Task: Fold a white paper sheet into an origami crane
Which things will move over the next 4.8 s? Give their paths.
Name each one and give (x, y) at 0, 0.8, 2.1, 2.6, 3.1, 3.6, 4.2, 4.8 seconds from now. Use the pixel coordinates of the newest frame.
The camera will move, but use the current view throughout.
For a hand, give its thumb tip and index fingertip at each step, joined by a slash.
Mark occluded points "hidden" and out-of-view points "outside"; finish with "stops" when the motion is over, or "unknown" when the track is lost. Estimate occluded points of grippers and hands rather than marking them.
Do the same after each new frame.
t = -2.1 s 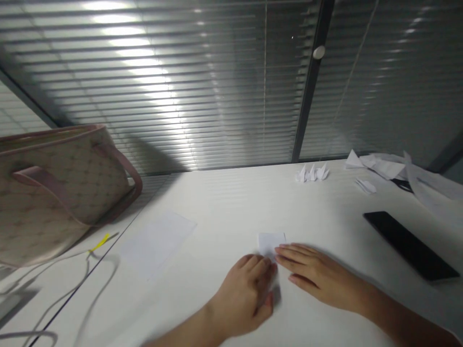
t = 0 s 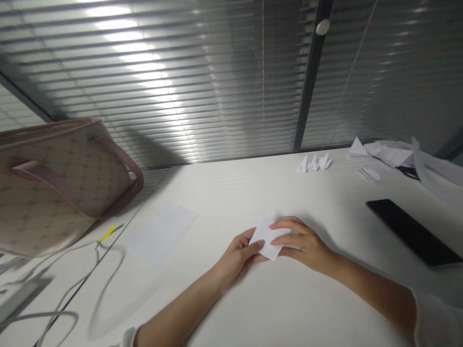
white origami paper sheet: (268, 239) (272, 239) (276, 240) (276, 242) (280, 251) (275, 244) (279, 255) (279, 243)
left hand: (269, 243)/(274, 232) (278, 248)/(283, 245) (276, 245)/(280, 249) (277, 248)/(281, 249) (273, 245)/(278, 245) (267, 264)/(278, 252) (272, 253)/(279, 250) (269, 243)/(270, 247)
right hand: (278, 249)/(273, 248) (275, 233)/(274, 235) (277, 233)/(272, 228) (277, 234)/(271, 230) (277, 244)/(271, 245) (287, 255)/(273, 255) (276, 247)/(275, 247) (282, 232)/(283, 236)

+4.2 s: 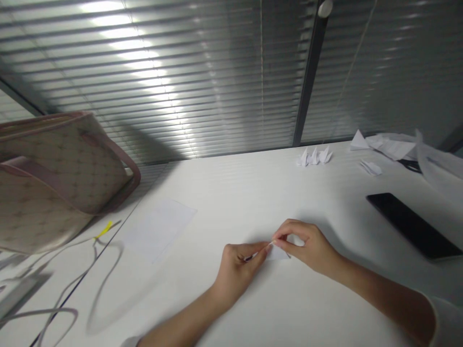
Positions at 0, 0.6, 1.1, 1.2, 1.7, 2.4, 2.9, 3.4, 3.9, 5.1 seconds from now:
white origami paper sheet: (278, 251) (277, 238) (276, 239) (275, 238) (279, 236) (278, 238) (279, 236) (278, 236) (278, 238) (282, 240)
left hand: (271, 248)/(278, 245) (267, 239)/(269, 242) (262, 234)/(266, 242) (261, 233)/(266, 241) (257, 240)/(257, 241) (253, 241)/(256, 240) (261, 238)/(260, 243) (263, 234)/(260, 243) (256, 234)/(265, 240) (266, 243)/(265, 262)
right hand: (275, 242)/(273, 243) (281, 227)/(282, 231) (279, 228)/(280, 231) (279, 228)/(280, 231) (286, 227)/(287, 231) (285, 232)/(285, 236) (285, 228)/(287, 233) (283, 224)/(283, 228) stops

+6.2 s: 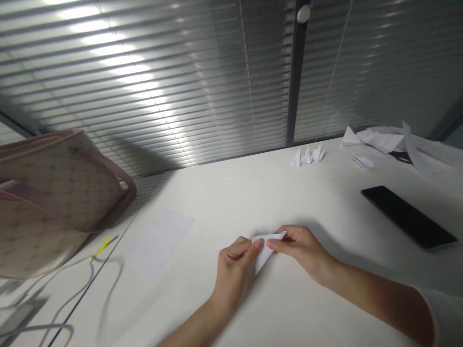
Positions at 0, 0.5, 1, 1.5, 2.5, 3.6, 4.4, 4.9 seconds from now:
white origami paper sheet: (265, 249) (267, 250) (267, 247) (268, 247) (267, 242) (260, 230) (262, 232) (269, 239)
left hand: (260, 241)/(266, 256) (265, 245)/(266, 261) (262, 245)/(266, 254) (264, 246)/(265, 262) (263, 242)/(261, 262) (254, 233)/(258, 250) (258, 234)/(274, 256) (269, 247)/(264, 258)
right hand: (265, 242)/(270, 246) (270, 237)/(274, 245) (275, 230)/(271, 233) (278, 226)/(271, 230) (264, 250)/(270, 252) (264, 250)/(270, 263) (272, 236)/(264, 250) (277, 234)/(272, 227)

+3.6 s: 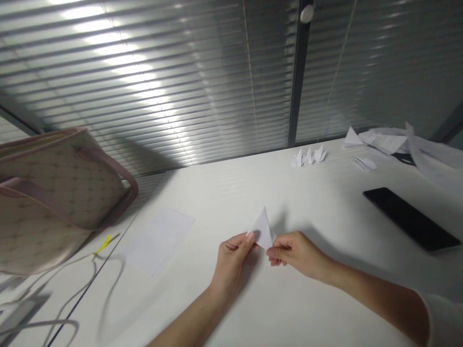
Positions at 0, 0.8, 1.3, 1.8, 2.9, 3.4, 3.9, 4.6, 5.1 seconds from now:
white origami paper sheet: (262, 230) (263, 232) (270, 240) (268, 247) (278, 253) (271, 253) (274, 253) (272, 250) (274, 243)
left hand: (256, 233)/(260, 250) (260, 234)/(275, 256) (270, 247)/(265, 258) (253, 238)/(259, 242) (271, 248)/(278, 243) (272, 247)/(278, 236) (267, 246)/(263, 245) (249, 233)/(241, 234) (256, 254)/(265, 242)
right hand: (266, 250)/(271, 263) (274, 236)/(266, 250) (279, 234)/(274, 227) (274, 235)/(271, 227) (272, 236)/(273, 225) (271, 240)/(274, 234) (268, 239)/(275, 238) (285, 234)/(278, 223) (290, 242)/(280, 227)

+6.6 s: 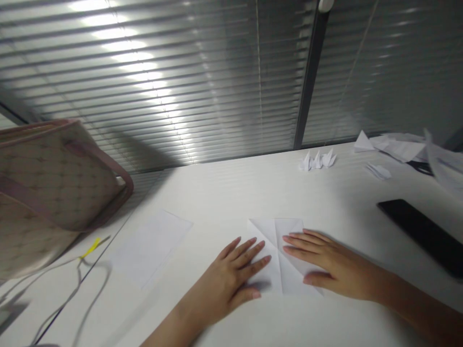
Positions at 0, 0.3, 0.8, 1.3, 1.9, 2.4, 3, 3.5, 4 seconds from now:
white origami paper sheet: (279, 254) (278, 253) (278, 253) (278, 253) (278, 251) (278, 251) (277, 247) (279, 244) (282, 245)
left hand: (262, 298)/(274, 260) (256, 286)/(266, 253) (248, 267)/(261, 248) (254, 287)/(266, 251) (243, 264)/(247, 228) (238, 253)/(242, 222) (258, 281)/(269, 254) (264, 293)/(281, 265) (282, 330)/(289, 278)
right hand: (305, 281)/(283, 252) (308, 285)/(285, 250) (312, 277)/(287, 251) (310, 274)/(288, 254) (311, 256)/(294, 234) (312, 273)/(290, 247) (308, 284)/(285, 250) (312, 281)/(294, 272) (304, 270)/(301, 275)

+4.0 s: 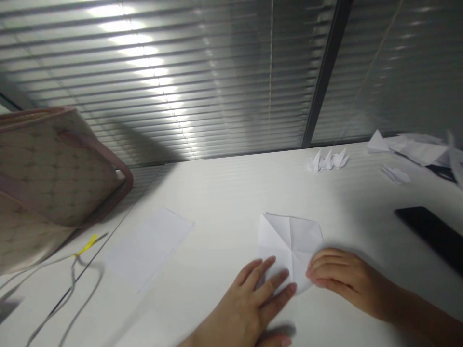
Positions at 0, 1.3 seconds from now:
left hand: outside/(299, 290) (285, 320)/(287, 276)
right hand: (316, 282)/(311, 287) (300, 243)/(304, 250)

